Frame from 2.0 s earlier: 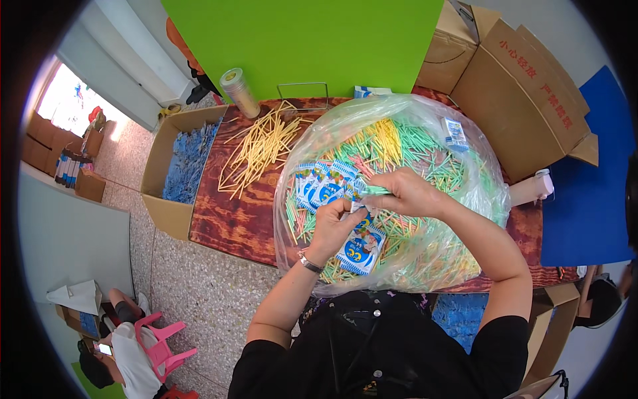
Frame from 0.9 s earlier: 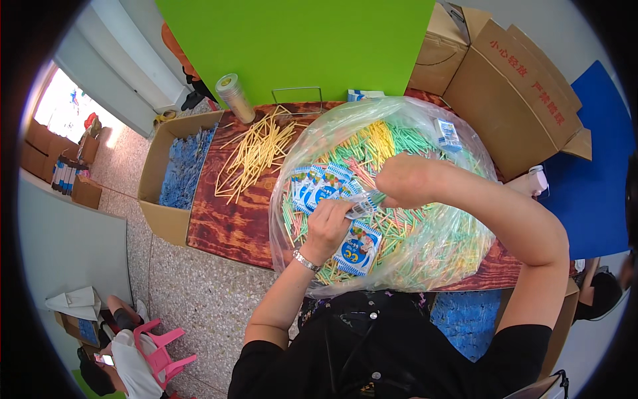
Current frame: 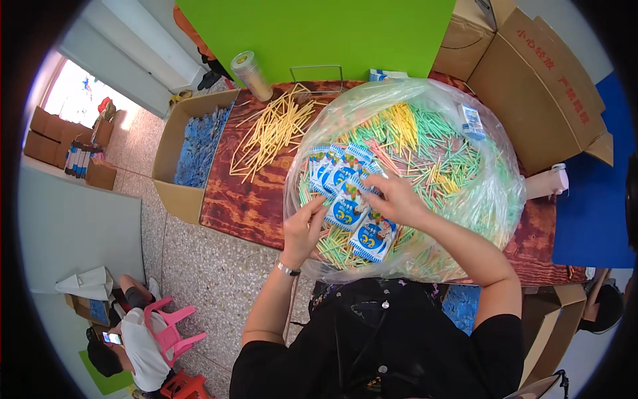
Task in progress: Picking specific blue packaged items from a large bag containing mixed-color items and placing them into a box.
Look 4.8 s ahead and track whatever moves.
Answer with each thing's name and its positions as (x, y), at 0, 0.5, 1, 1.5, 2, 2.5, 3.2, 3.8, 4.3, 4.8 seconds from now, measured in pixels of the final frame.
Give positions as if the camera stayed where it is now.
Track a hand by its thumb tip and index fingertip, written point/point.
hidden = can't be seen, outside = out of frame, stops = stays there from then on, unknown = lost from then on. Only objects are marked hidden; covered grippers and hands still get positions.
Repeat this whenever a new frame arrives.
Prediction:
blue and white candy packet: (349, 204) (360, 189) (360, 189) (360, 189) (360, 189) (360, 189) (360, 189) (360, 189) hidden hidden
blue and white candy packet: (374, 235) (374, 235) (381, 223) (393, 211) (383, 201) (381, 198) (380, 201) (376, 200) (374, 192) (367, 186)
bunch of green candy sticks: hidden hidden hidden hidden hidden hidden (446, 140) (438, 146) (435, 152) (390, 167)
left hand: (327, 214)/(326, 201) (351, 220)/(356, 205) (357, 222)/(358, 205) (382, 215)/(377, 217) (377, 209)/(370, 208) (374, 208)/(367, 208) (378, 212)/(368, 213) (375, 211)/(365, 212) (370, 201)/(361, 198) (361, 193)/(354, 190)
right hand: (366, 200)/(364, 187) (386, 223)/(398, 213) (392, 215)/(394, 209) (396, 208)/(395, 196) (433, 135)/(439, 121) (440, 130)/(441, 128) (444, 148)/(440, 135) (439, 152)/(441, 151) (443, 153)/(445, 150) (401, 177)/(403, 164)

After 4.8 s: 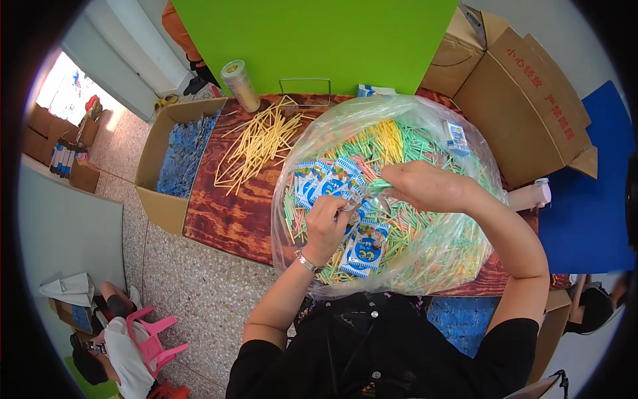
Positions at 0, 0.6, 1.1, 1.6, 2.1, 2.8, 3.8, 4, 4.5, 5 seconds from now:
blue and white candy packet: (357, 203) (358, 200) (356, 202) (342, 217) (356, 197) (356, 197) hidden hidden hidden hidden
blue and white candy packet: (367, 246) (367, 246) (367, 246) (367, 246) (378, 233) (365, 207) (372, 192) (400, 170) (369, 191) (363, 203)
bunch of green candy sticks: hidden hidden hidden hidden hidden hidden (423, 173) (415, 187) (411, 173) (392, 174)
left hand: (349, 209)/(342, 206) (350, 209)/(348, 202) (344, 215)/(341, 206) (336, 229)/(327, 211) (363, 229)/(357, 213) (365, 217)/(351, 224) (372, 193)/(372, 197) (396, 172)/(401, 174) (372, 195)/(351, 205) (367, 203)/(353, 201)
right hand: (390, 195)/(392, 182) (386, 206)/(388, 183) (371, 208)/(358, 184) (372, 219)/(377, 199) (389, 219)/(390, 212) (411, 162)/(417, 150) (420, 169)/(421, 179) (411, 188)/(409, 194) (415, 183)/(414, 177) (404, 186)/(401, 174)

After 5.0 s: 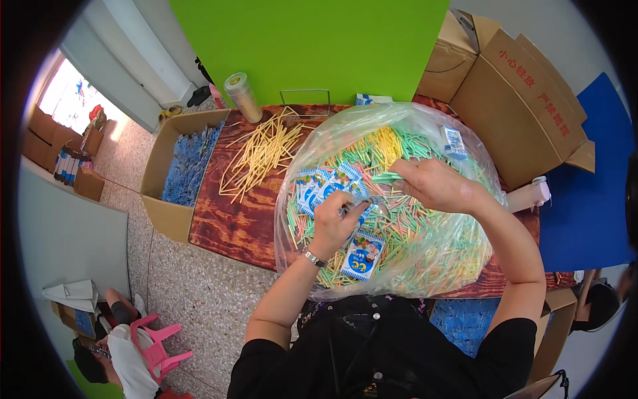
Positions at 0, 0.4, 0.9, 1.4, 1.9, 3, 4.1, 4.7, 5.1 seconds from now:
blue and white candy packet: (361, 206) (355, 200) (352, 198) (351, 196) (354, 197) (347, 196) (340, 214) (329, 216) (329, 214)
pile of blue and white candy packets: (323, 188) (323, 188) (323, 188) (323, 188) (323, 188) (323, 188) (323, 188) (319, 196) (324, 201)
bunch of green candy sticks: (388, 178) (381, 191) (378, 193) (378, 192) (371, 189) (349, 190) hidden hidden hidden
left hand: (366, 207)/(353, 205) (362, 203)/(349, 194) (359, 204)/(346, 192) (357, 205)/(345, 192) (358, 207)/(345, 195) (338, 200)/(340, 190) (342, 232)/(325, 197) (335, 232)/(300, 187) (336, 229)/(295, 183)
right hand: (400, 189)/(397, 178) (397, 204)/(398, 188) (397, 206)/(403, 193) (394, 208)/(398, 195) (404, 197)/(401, 189) (365, 206)/(341, 165) (352, 209)/(359, 178) (332, 199)/(327, 180) (317, 180)/(315, 171)

